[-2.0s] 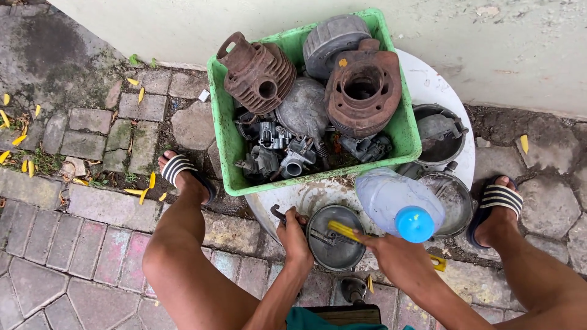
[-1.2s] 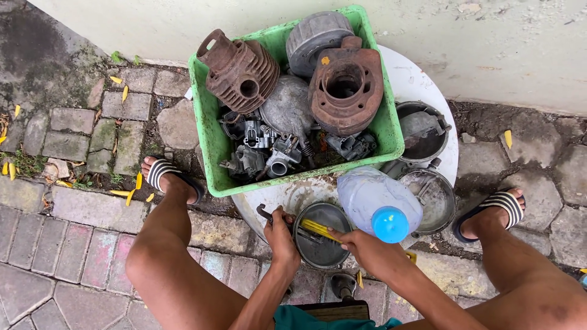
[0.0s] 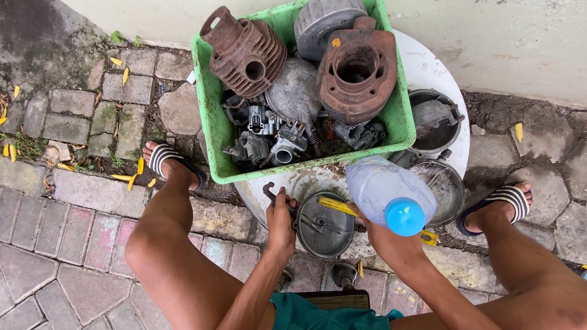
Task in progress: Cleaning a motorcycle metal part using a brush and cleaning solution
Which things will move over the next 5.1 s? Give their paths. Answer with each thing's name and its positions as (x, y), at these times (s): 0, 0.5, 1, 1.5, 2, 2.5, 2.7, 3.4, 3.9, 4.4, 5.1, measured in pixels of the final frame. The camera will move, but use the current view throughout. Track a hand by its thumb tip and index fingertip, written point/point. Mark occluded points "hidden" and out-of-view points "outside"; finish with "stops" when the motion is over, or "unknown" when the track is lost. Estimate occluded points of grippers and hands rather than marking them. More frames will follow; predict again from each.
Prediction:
round grey metal cover with lever: (325, 225) (327, 227) (315, 236) (317, 246) (321, 247) (320, 245) (320, 244) (320, 245) (319, 244) (321, 246) (316, 242)
yellow wire brush: (374, 219) (374, 230) (375, 233) (374, 237) (365, 223) (366, 226) (367, 228) (361, 219) (368, 226) (382, 246) (379, 241)
left hand: (279, 194)/(285, 196) (293, 197)/(292, 211) (289, 188)/(291, 203) (304, 191)/(305, 210) (301, 190)/(299, 211) (302, 193)/(300, 213) (302, 191)/(300, 211) (303, 192)/(300, 211) (304, 192)/(300, 211) (307, 193)/(305, 211) (311, 187)/(308, 199)
right hand: (362, 227)/(352, 204) (361, 231)/(351, 212) (367, 238)/(351, 224) (376, 243)/(347, 229) (389, 223)/(362, 218) (369, 240)/(359, 223) (362, 234)/(355, 219) (391, 222)/(370, 215) (391, 214)/(376, 211) (365, 248)/(367, 242) (362, 250)/(360, 242)

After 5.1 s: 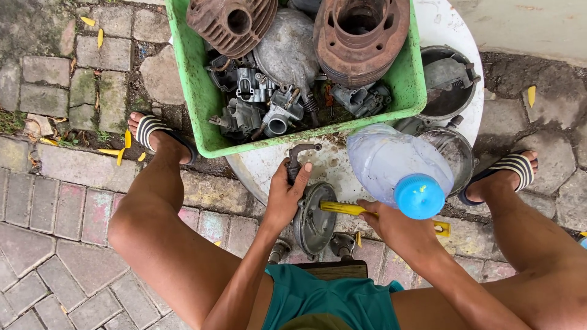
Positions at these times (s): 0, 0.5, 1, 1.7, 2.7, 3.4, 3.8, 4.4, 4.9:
round grey metal cover with lever: (316, 219) (314, 219) (319, 207) (315, 207) (312, 205) (318, 191) (311, 187) (311, 187) (318, 182)
yellow wire brush: (382, 217) (383, 212) (386, 211) (367, 208) (358, 215) (366, 198) (360, 205) (363, 219) (354, 214)
left hand: (310, 161)/(306, 174) (308, 167)/(306, 178) (281, 167)/(288, 177) (288, 175)/(283, 182) (299, 189)/(289, 183) (291, 187)/(288, 183) (299, 186)/(297, 174) (290, 177)/(284, 174) (293, 184)/(294, 198)
right hand: (364, 226)/(362, 217) (400, 222)/(382, 211) (368, 213)/(366, 192) (349, 212)/(340, 195) (351, 228)/(356, 223) (370, 197)/(367, 179) (366, 200)/(355, 184) (347, 226)/(331, 193) (361, 221)/(327, 191)

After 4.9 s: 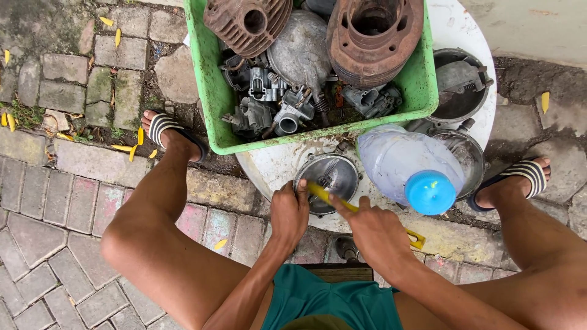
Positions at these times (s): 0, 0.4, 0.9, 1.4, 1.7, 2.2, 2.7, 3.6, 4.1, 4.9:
yellow wire brush: (363, 215) (365, 225) (379, 213) (374, 210) (377, 208) (378, 202) (364, 212) (375, 217) (384, 207) (387, 204)
left hand: (304, 182)/(304, 197) (304, 178)/(302, 186) (304, 177)/(301, 185) (305, 178)/(304, 185) (303, 183)/(305, 193) (307, 187)/(308, 194) (299, 184)/(300, 187) (297, 192)/(299, 188) (300, 192)/(301, 187) (302, 196)/(299, 193)
right hand: (371, 221)/(337, 191) (365, 230)/(336, 204) (377, 219)/(350, 204) (367, 216)/(344, 198) (369, 213)/(345, 194) (373, 214)/(348, 182) (364, 218)/(337, 194) (362, 219)/(346, 213) (372, 219)/(357, 215) (377, 213)/(359, 206)

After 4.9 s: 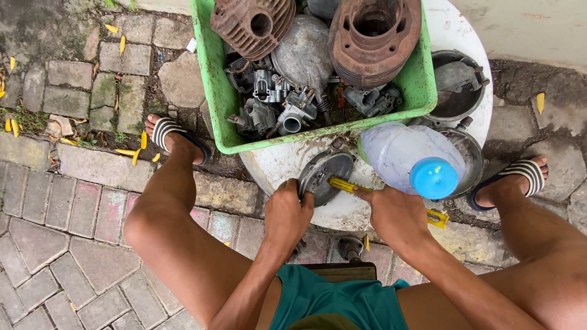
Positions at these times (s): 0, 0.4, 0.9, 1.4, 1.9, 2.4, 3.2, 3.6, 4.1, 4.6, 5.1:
round grey metal cover with lever: (326, 177) (326, 183) (330, 186) (340, 198) (334, 189) (338, 193) stops
yellow wire brush: (387, 200) (386, 204) (387, 208) (383, 242) (388, 211) (393, 223) (391, 210) (415, 214) (381, 227) (383, 227) (392, 219)
left hand: (304, 194)/(300, 191) (314, 204)/(301, 199) (335, 210)/(311, 209) (346, 213)/(330, 190) (334, 209)/(334, 164) (343, 215)/(346, 168) (341, 209)/(341, 167) (338, 211)/(340, 169) (343, 211)/(345, 168) stops
right hand: (378, 208)/(360, 203) (376, 208)/(367, 216) (372, 217)/(361, 218) (371, 238)/(357, 235) (379, 218)/(363, 206) (376, 224)/(368, 225) (391, 211)/(387, 219) (391, 212)/(393, 223) (376, 225)/(367, 226) (374, 224)/(366, 222) (374, 221)/(366, 218)

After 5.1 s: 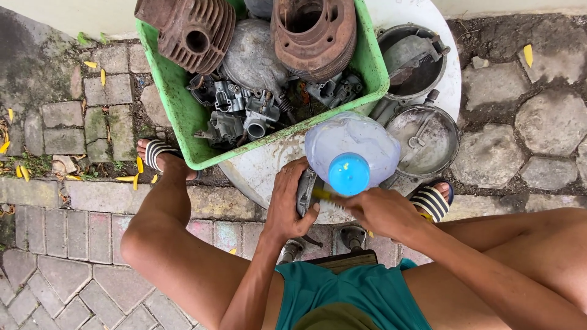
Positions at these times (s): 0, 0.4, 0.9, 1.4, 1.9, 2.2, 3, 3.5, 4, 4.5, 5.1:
round grey metal cover with lever: (308, 192) (308, 191) (308, 193) (308, 192) (302, 185) (297, 185) (296, 182) (297, 181) (298, 181) (301, 182) (304, 181)
yellow wire brush: (371, 206) (368, 210) (359, 226) (369, 217) (367, 198) (365, 189) (359, 185) (361, 187) (349, 200) (358, 203) (353, 210)
left hand: (316, 206)/(309, 165) (316, 206)/(309, 166) (315, 207)/(308, 166) (315, 207)/(308, 166) (292, 190)/(289, 158) (289, 182)/(284, 157) (289, 186)/(284, 156) (288, 193)/(283, 156) (290, 193)/(283, 157) (290, 194)/(284, 158) (289, 192)/(287, 160)
right hand: (352, 212)/(347, 209) (351, 214)/(347, 213) (343, 230)/(339, 224) (347, 217)/(341, 212) (345, 201)/(339, 195) (346, 192)/(336, 187) (357, 200)/(330, 173) (361, 214)/(334, 179) (350, 212)/(330, 186) (346, 208)/(330, 191) (351, 209)/(338, 200)

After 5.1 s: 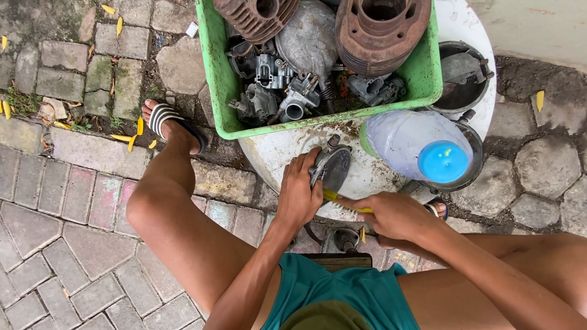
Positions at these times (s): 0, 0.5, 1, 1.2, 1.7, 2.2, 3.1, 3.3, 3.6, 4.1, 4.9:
yellow wire brush: (374, 210) (389, 198) (394, 185) (392, 188) (380, 217) (384, 213) (380, 202) (382, 205) (392, 193) (391, 190) (382, 212)
left hand: (314, 181)/(319, 148) (314, 181)/(319, 148) (312, 181)/(317, 149) (314, 183)/(317, 150) (315, 184)/(316, 149) (314, 184)/(315, 149) (318, 163)/(315, 144) (322, 165)/(318, 146) (327, 168)/(322, 146) stops
right hand: (374, 209)/(360, 198) (377, 201)/(359, 186) (399, 196)/(369, 170) (392, 205)/(359, 172) (362, 220)/(351, 207) (368, 215)/(349, 199) (379, 208)/(339, 188) (364, 206)/(347, 198) (394, 206)/(354, 175) (386, 200)/(357, 164) (373, 212)/(345, 193)

